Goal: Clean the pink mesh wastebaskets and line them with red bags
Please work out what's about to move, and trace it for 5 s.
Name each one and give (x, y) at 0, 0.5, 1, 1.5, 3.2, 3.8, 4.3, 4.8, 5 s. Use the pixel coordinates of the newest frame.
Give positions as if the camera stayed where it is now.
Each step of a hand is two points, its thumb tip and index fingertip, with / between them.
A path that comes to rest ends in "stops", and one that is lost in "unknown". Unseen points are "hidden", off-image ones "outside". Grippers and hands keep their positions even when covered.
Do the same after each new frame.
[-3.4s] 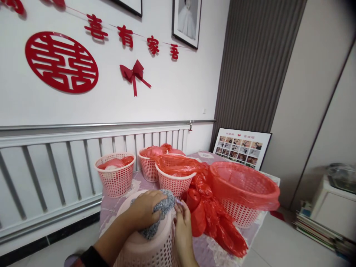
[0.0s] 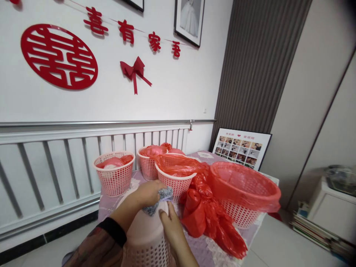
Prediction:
pink mesh wastebasket with a sticker on its base: (146, 239) (139, 239) (139, 241) (140, 240) (146, 238) (144, 242) (150, 231) (145, 236) (146, 236)
gray-blue cleaning cloth: (158, 200) (128, 200) (147, 222) (127, 199) (152, 190) (162, 211) (136, 228) (161, 200) (154, 190)
left hand: (159, 196)/(168, 192) (125, 199)/(134, 188) (129, 249)/(149, 226) (123, 199)/(131, 189) (150, 194)/(146, 189) (151, 193)/(145, 187) stops
right hand: (161, 209)/(162, 196) (160, 209)/(162, 195) (160, 209)/(163, 195) (160, 209)/(163, 195) (145, 188)/(147, 179) (160, 212)/(158, 204) outside/(126, 245) (159, 200)/(156, 190) (152, 185)/(152, 181)

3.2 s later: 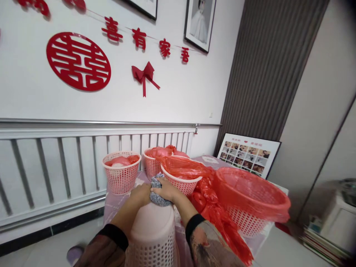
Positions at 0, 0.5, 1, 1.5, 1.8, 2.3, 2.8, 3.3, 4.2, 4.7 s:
pink mesh wastebasket with a sticker on its base: (152, 237) (150, 242) (156, 231) (151, 235) (152, 236) (153, 237) (151, 235) (152, 233) (147, 235) (144, 236)
gray-blue cleaning cloth: (159, 191) (170, 211) (144, 226) (168, 201) (160, 191) (181, 211) (152, 190) (163, 175) (145, 190) (134, 183)
left hand: (156, 195)/(153, 190) (157, 194)/(151, 188) (157, 194)/(151, 189) (157, 193)/(152, 188) (155, 192)/(152, 187) (154, 188)/(151, 185) (145, 174)/(140, 169) (142, 172)/(135, 166) unknown
right hand: (153, 188)/(154, 180) (168, 212)/(166, 204) outside/(135, 242) (166, 201)/(163, 191) (159, 186)/(158, 182) (178, 198)/(175, 195) (147, 191)/(146, 184) (167, 167)/(163, 164) (137, 193)/(139, 184) (138, 173)/(134, 172)

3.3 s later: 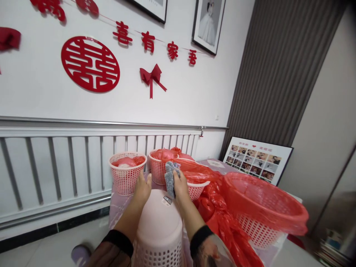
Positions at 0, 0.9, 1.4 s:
pink mesh wastebasket with a sticker on its base: (159, 237) (154, 239) (151, 240)
gray-blue cleaning cloth: (171, 178) (152, 193) (142, 185)
right hand: (174, 170)/(170, 166) (144, 195)/(146, 186) (146, 175)/(141, 174)

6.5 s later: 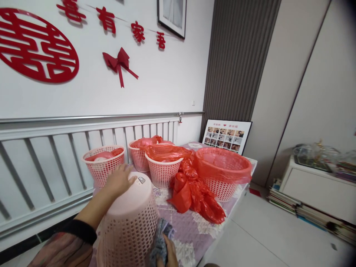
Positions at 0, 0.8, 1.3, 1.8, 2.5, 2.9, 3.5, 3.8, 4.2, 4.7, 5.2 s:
gray-blue cleaning cloth: (160, 241) (157, 207) (160, 224) (151, 206) (166, 209) (160, 209) (164, 235) (157, 204) (164, 241) (165, 215) (161, 221)
left hand: (135, 175)/(131, 166) (127, 179)/(124, 173) (126, 179)/(125, 173) unknown
right hand: (163, 251)/(164, 231) (157, 211)/(156, 196) (161, 223)/(160, 210) (148, 218)/(153, 199) (167, 212)/(169, 198) (161, 213)/(158, 199) (166, 233)/(165, 219) (157, 213)/(160, 196) (163, 248)/(164, 229) (166, 220)/(166, 204) (162, 225)/(160, 210)

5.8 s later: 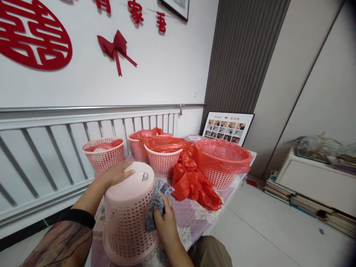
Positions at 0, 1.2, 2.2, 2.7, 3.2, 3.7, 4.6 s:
gray-blue cleaning cloth: (156, 203) (160, 221) (157, 224) (150, 181) (161, 215) (158, 229) (156, 205)
left hand: (135, 171)/(132, 162) (131, 171)/(124, 165) (129, 171)/(128, 163) (130, 173)/(130, 163) (130, 173)/(129, 163) (125, 167)/(123, 162) (130, 172)/(125, 166)
right hand: (157, 207)/(159, 192) (161, 224)/(163, 209) (156, 229)/(158, 213) (151, 189)/(152, 172) (161, 217)/(160, 206) (158, 238)/(159, 223) (155, 212)/(156, 198)

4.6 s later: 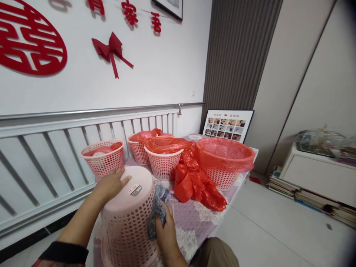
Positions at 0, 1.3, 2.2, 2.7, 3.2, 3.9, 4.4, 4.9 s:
gray-blue cleaning cloth: (158, 209) (161, 235) (162, 225) (154, 211) (160, 236) (145, 183) (156, 201) (164, 215)
right hand: (157, 217)/(158, 202) (160, 251)/(161, 229) (161, 232)/(162, 214) (152, 221)/(155, 201) (157, 246)/(160, 225) (146, 192)/(143, 175) unknown

